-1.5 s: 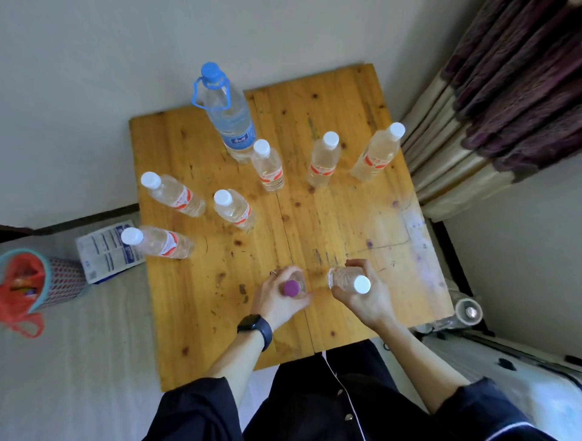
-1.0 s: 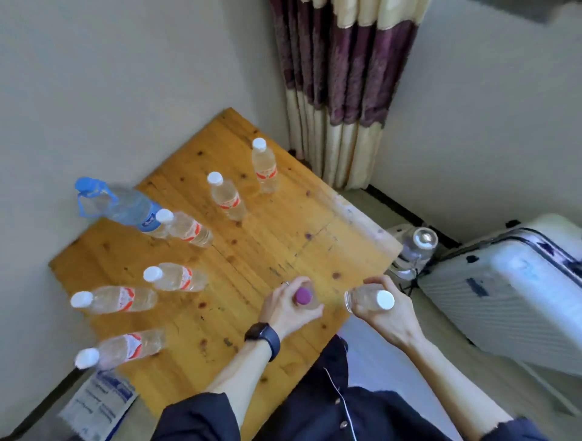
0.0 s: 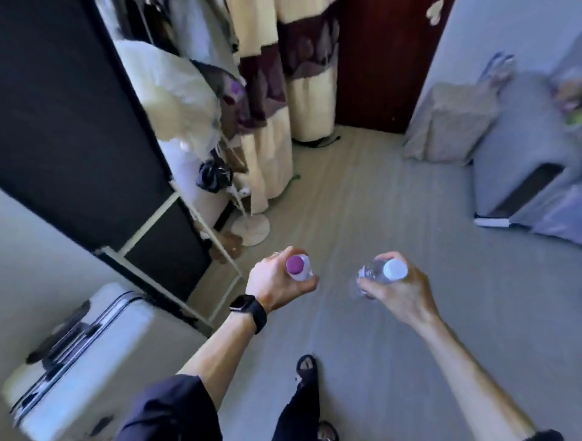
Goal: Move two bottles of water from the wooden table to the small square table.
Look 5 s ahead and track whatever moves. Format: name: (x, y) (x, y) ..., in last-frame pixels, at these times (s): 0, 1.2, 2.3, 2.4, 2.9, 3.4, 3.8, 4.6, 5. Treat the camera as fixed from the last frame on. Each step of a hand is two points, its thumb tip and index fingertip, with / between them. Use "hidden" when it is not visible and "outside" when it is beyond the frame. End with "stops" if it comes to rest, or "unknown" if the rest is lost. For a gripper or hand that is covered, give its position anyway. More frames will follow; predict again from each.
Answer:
clear water bottle with purple cap: (299, 267) (466, 36) outside outside (497, 14) (498, 46) (497, 63) (493, 73) (495, 67)
white-capped water bottle with red label: (380, 275) (534, 42) outside outside (542, 12) (530, 41) (520, 59) (509, 72) (508, 64)
left hand: (318, 276)/(303, 261) (490, 24)/(467, 30) outside outside (508, 4)/(499, 14) (507, 45)/(498, 52) (503, 64)/(496, 67) (496, 77)/(491, 77) (497, 71)/(493, 70)
right hand: (358, 283)/(375, 267) (526, 30)/(548, 36) outside outside (541, 4)/(548, 8) (526, 37)/(530, 43) (516, 55)/(519, 61) (508, 72)/(512, 74) (507, 66)/(511, 63)

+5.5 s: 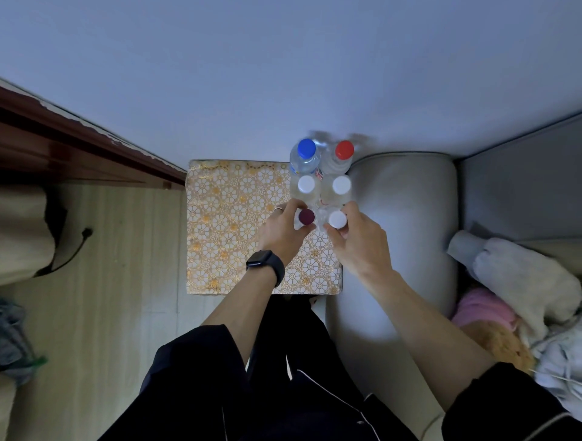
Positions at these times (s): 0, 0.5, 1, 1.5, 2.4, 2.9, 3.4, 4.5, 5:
left hand: (315, 223)/(305, 210) (313, 223)/(303, 209) (282, 253)/(269, 223) outside unknown
right hand: (329, 223)/(343, 217) (325, 225)/(343, 220) (325, 253)/(339, 223) outside unknown

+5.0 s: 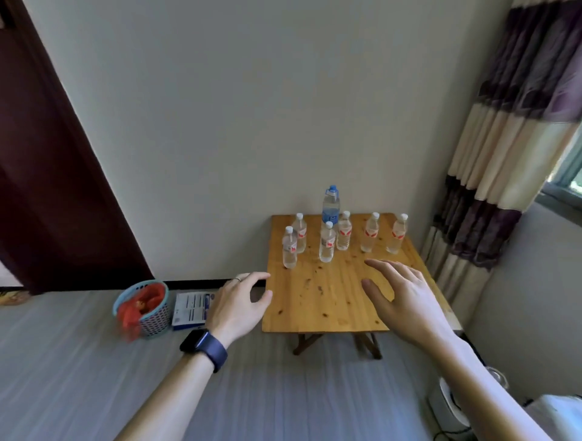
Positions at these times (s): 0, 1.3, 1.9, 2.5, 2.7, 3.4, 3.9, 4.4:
white-capped water bottle with red label: (289, 248) (290, 245) (296, 255) (303, 272) (303, 274) (338, 261) (484, 393) hidden
white-capped water bottle with red label: (326, 242) (328, 240) (325, 254) (319, 273) (319, 277) (361, 276) outside hidden
left hand: (270, 291)/(269, 275) (297, 227)/(286, 224) (302, 239)/(295, 235) (307, 256)/(303, 246) (311, 258)/(305, 249) (344, 247)/(345, 239) (481, 381)/(502, 370) unknown
right hand: (365, 281)/(367, 259) (325, 223)/(328, 217) (323, 237)/(328, 235) (313, 257)/(321, 248) (312, 265)/(315, 250) (345, 253)/(360, 246) (467, 404)/(519, 422) unknown

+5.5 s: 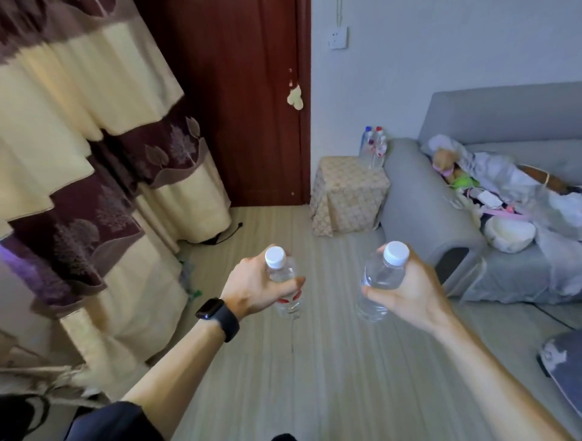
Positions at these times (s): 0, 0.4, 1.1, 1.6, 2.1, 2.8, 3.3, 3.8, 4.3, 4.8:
white-capped water bottle with red label: (284, 282) (305, 199) (356, 133) (354, 124) (353, 133) (348, 148) (350, 145) (347, 133) (348, 132) (351, 108)
white-capped water bottle with red label: (382, 282) (368, 195) (401, 128) (386, 111) (376, 126) (362, 149) (361, 142) (355, 129) (356, 129) (356, 117)
left hand: (301, 276)/(287, 267) (319, 189)/(306, 191) (367, 125)/(357, 131) (362, 118)/(354, 122) (361, 130)/(352, 134) (351, 150)/(347, 150) (350, 145)/(347, 147) (348, 133)/(347, 131) (349, 132)/(347, 131) (351, 114)/(346, 110)
right hand: (365, 290)/(379, 263) (359, 205)/(367, 190) (394, 134)/(401, 125) (379, 116)/(387, 112) (372, 126)/(374, 130) (362, 152)/(362, 152) (361, 144)/(363, 146) (356, 131)/(358, 129) (355, 132)/(357, 128) (366, 107)/(365, 108)

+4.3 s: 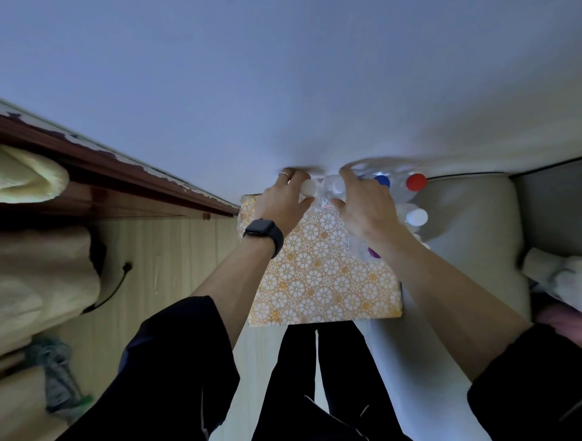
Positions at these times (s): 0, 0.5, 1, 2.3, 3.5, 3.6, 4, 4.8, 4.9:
white-capped water bottle with red label: (309, 189) (309, 207) hidden hidden hidden hidden hidden hidden hidden
white-capped water bottle with red label: (336, 188) (331, 215) (331, 215) hidden hidden hidden hidden hidden hidden
left hand: (311, 196)/(305, 180) (299, 267)/(282, 218) (182, 419)/(132, 356) unknown
right hand: (332, 195)/(344, 167) (380, 263)/(373, 233) (358, 423)/(335, 356) unknown

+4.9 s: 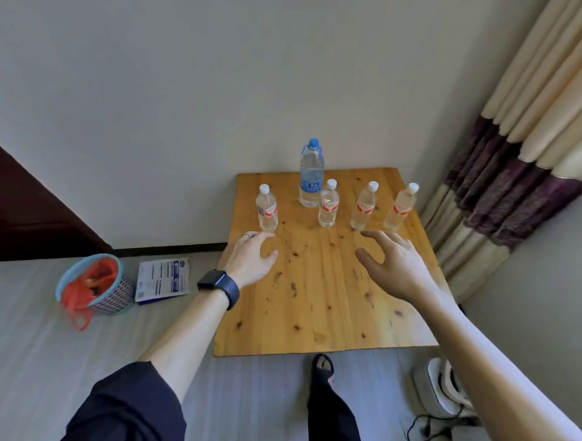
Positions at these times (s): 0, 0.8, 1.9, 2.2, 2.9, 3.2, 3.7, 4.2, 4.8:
white-capped water bottle with red label: (266, 208) (268, 206) (281, 263) (283, 267) (318, 278) (399, 342) outside hidden hidden
white-capped water bottle with red label: (328, 204) (327, 203) (307, 266) (307, 272) (350, 296) (433, 407) outside hidden hidden
left hand: (277, 248)/(274, 232) (277, 189)/(264, 182) (285, 249)/(283, 240) (291, 257)/(285, 240) (328, 269)/(329, 253) (411, 352)/(425, 327) outside unknown
right hand: (357, 248)/(364, 230) (323, 187)/(328, 179) (299, 250)/(309, 242) (292, 264)/(304, 244) (333, 274)/(356, 268) (414, 371)/(450, 383) unknown

